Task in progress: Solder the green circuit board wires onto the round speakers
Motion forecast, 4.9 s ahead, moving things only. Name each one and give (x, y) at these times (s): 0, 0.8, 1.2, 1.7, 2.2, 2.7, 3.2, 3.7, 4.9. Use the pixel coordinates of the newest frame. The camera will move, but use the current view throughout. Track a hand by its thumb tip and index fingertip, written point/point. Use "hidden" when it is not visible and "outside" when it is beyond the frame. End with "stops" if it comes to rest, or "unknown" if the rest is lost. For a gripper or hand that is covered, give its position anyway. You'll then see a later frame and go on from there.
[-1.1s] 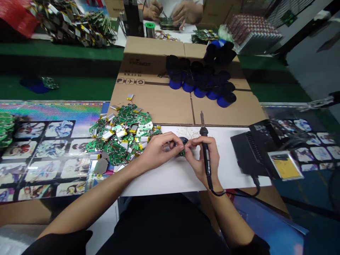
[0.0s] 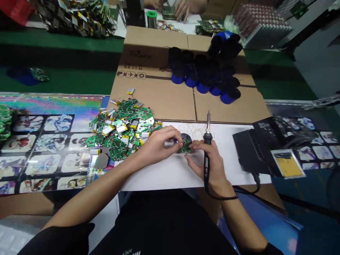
black soldering iron: (207, 152) (223, 154) (236, 159) (226, 160) (225, 159) (224, 160) (236, 151) (202, 153) (208, 155)
right hand: (187, 153)/(192, 147) (217, 154)/(215, 143) (228, 153)/(226, 151) (211, 155)/(213, 154) (209, 155)/(211, 154) (209, 155)/(211, 153) (234, 149)/(232, 141) (186, 152)/(188, 145) (194, 154)/(195, 146)

